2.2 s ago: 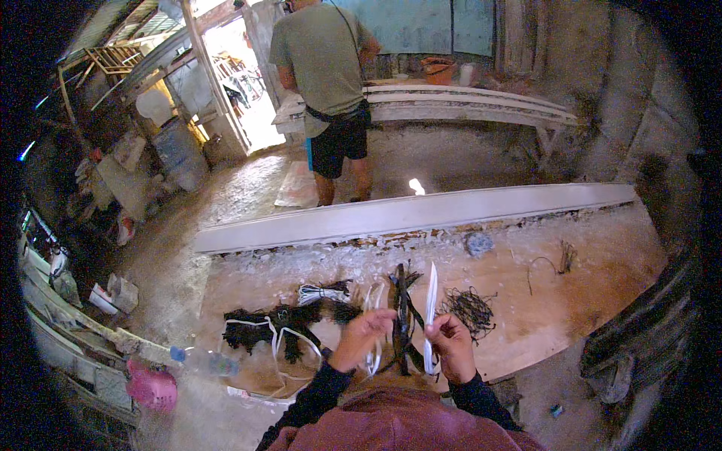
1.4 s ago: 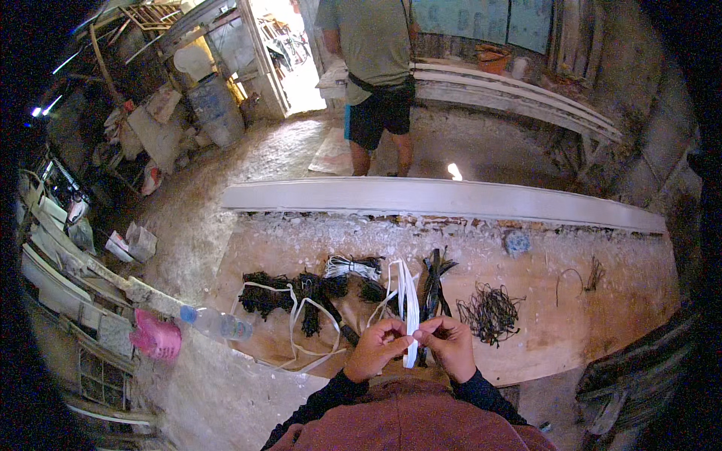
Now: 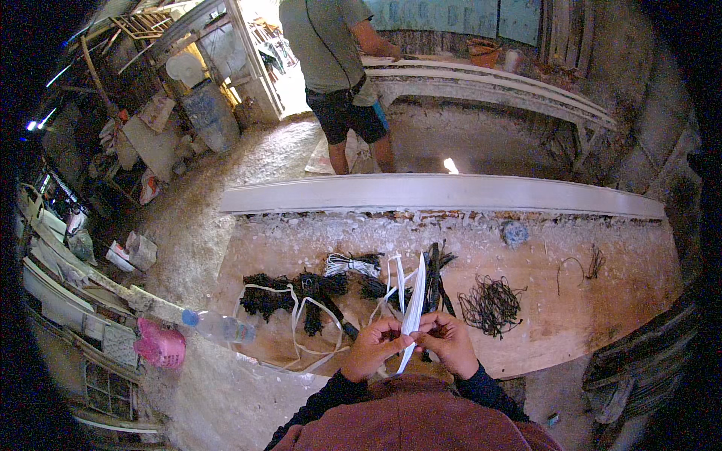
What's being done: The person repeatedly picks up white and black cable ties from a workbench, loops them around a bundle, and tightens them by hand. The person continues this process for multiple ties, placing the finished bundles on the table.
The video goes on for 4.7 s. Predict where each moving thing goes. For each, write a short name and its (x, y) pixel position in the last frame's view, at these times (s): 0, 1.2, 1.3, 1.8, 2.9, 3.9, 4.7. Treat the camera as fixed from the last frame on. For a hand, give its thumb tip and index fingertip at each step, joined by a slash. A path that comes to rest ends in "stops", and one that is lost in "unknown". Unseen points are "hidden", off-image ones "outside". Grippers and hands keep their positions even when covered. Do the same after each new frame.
white flat tie strip: (414, 313) (401, 328) (399, 323) (276, 311) (405, 316) (391, 345) (398, 326)
white flat tie strip: hidden hidden hidden hidden hidden (405, 300) (444, 300)
white flat tie strip: hidden (422, 335) (423, 336) (460, 286) (454, 284) (454, 284) hidden
left hand: (410, 337)/(407, 336) (398, 341)/(397, 338) (388, 340)/(386, 335) (294, 324)/(291, 320) (398, 339)/(398, 336) (384, 336)/(386, 331) (376, 347)/(375, 340)
right hand: (414, 337)/(417, 327) (433, 329)/(440, 318) (438, 327)/(446, 315) (462, 299)/(467, 288) (408, 341)/(411, 339) (421, 331)/(424, 326) (431, 325)/(445, 297)

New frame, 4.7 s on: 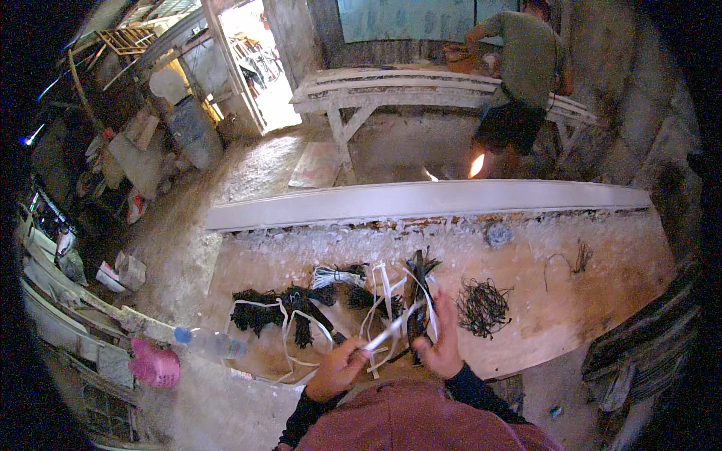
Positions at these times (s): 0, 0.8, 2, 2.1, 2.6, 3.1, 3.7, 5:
white flat tie strip: (386, 333) (396, 356) (351, 386) (342, 386) (296, 387) (307, 377) (302, 388) (276, 383)
left hand: (366, 354)/(365, 348) (342, 371)/(347, 363) (324, 419)/(328, 416) (321, 417)/(325, 413) (292, 408)/(294, 403) (299, 404)/(303, 400) (300, 387)/(306, 387) (295, 410)/(297, 407)
right hand: (418, 330)/(430, 302) (459, 331)/(452, 332) (339, 429)/(342, 427) (332, 423)/(336, 423) (303, 413)/(307, 412) (310, 410)/(312, 407) (318, 411)/(316, 406) (307, 414)/(306, 411)

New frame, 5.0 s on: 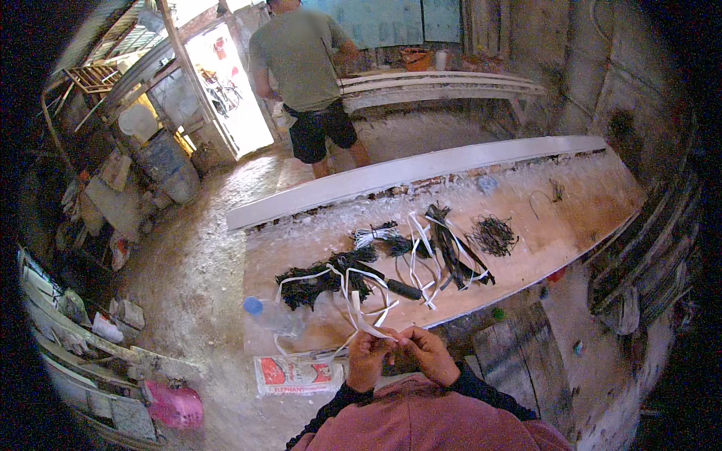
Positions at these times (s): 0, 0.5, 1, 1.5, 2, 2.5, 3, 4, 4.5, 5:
white flat tie strip: (363, 322) (414, 304) (435, 270) (458, 243) (458, 225) (437, 241) (436, 248) (445, 247) stops
left hand: (392, 338)/(392, 336) (415, 333)/(407, 329) (435, 299)/(432, 299) (454, 271)/(452, 270) (454, 248)/(441, 235) (441, 245)/(436, 242) (438, 247)/(432, 242) (446, 253)/(428, 236) (444, 250)/(429, 237) (443, 249)/(440, 245)
right hand: (401, 343)/(396, 344) (419, 330)/(415, 334) (444, 305)/(441, 301) (467, 271)/(469, 270) (466, 257)/(462, 244) (450, 249)/(450, 243) (449, 264)/(444, 247) (453, 247)/(453, 247) stops

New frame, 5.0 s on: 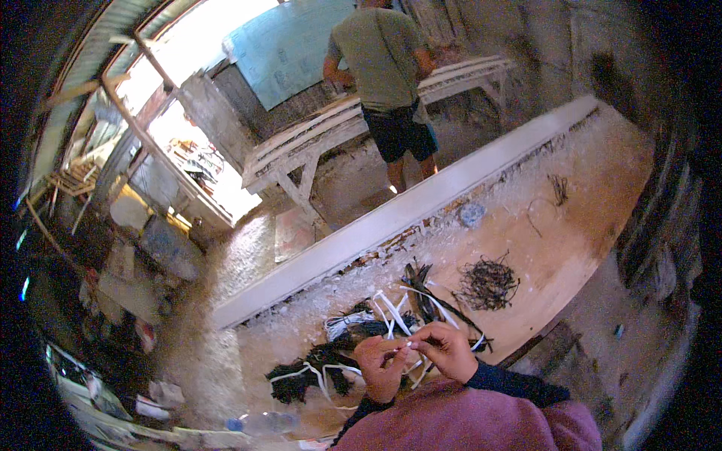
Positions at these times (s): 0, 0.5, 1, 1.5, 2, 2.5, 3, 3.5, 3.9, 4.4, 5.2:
white flat tie strip: (406, 346) (417, 347) (417, 348) (420, 353) (419, 353) (416, 358) (414, 362) (415, 359) (408, 367) (411, 368) (427, 337)
left hand: (407, 349)/(402, 346) (418, 347)/(412, 343) (410, 348)/(411, 341) (415, 349)/(413, 348) (423, 356)/(419, 348) (420, 359)/(417, 351) (414, 357)/(412, 353) (414, 360)/(413, 354) (405, 368)/(405, 361) (401, 362)/(397, 356) (413, 360)/(414, 347)
right hand: (416, 346)/(415, 341) (421, 345)/(424, 342) (425, 345)/(424, 347) (427, 351)/(426, 351) (427, 354)/(429, 349) (424, 357)/(426, 354) (422, 361)/(422, 354) (424, 360)/(430, 345) (418, 368)/(421, 359) (421, 372)/(420, 363) (441, 329)/(438, 324)

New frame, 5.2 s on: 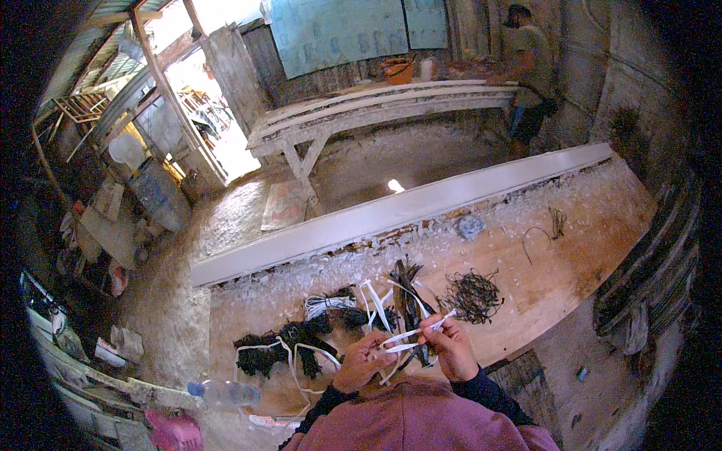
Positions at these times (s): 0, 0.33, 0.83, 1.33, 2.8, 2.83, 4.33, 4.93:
white flat tie strip: (411, 335) (404, 336) (398, 343) (424, 349) (345, 373) (346, 375) (443, 353) (523, 369)
left hand: (392, 355)/(394, 342) (383, 342)/(385, 338) (380, 339)/(378, 337) (415, 376)/(409, 374) (339, 353)/(336, 352) (339, 354)/(336, 353) (434, 366)/(431, 364) (506, 383)/(502, 386)
right hand: (426, 330)/(424, 324) (417, 337)/(416, 332) (422, 353)/(419, 349) (442, 331)/(439, 324) (363, 405)/(358, 399) (359, 407)/(354, 401) (459, 346)/(459, 344) (541, 359)/(542, 355)

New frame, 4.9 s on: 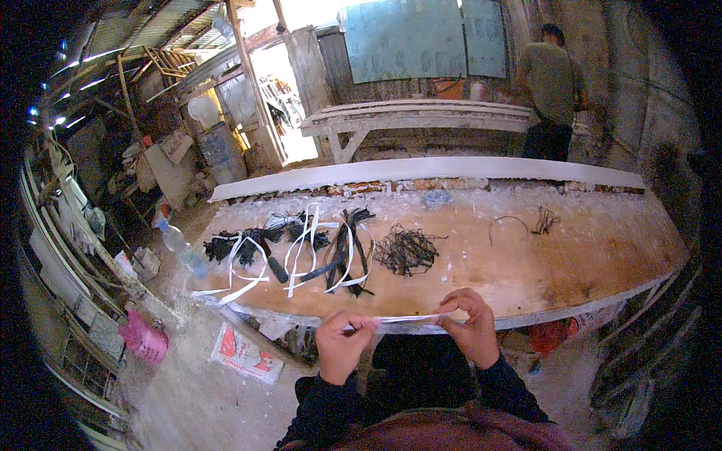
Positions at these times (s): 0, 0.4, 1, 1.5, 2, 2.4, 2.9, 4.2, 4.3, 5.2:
white flat tie strip: (406, 319) (374, 366) (454, 356) (438, 355) (432, 346) (475, 323) (449, 275) (410, 239) stops
white flat tie strip: (351, 248) (351, 248) (351, 248) (351, 248) (351, 248) (351, 248) (351, 248) (361, 251) (355, 251) (411, 235)
left hand: (378, 325)/(373, 326) (357, 333)/(358, 329) (435, 362)/(433, 358) (416, 356)/(416, 352) (404, 333)/(397, 332) (474, 354)/(473, 355) (421, 278)/(419, 284) (350, 268)/(349, 264) (344, 263)/(345, 258) (351, 253)/(354, 249)
right hand: (436, 320)/(439, 315) (393, 395)/(388, 388) (464, 352)/(477, 345) (454, 357)/(465, 351) (446, 365)/(453, 357) (464, 296)/(464, 292) (467, 282)/(469, 281) (442, 250)/(447, 246) (435, 254)/(441, 237) (485, 217)/(476, 221)

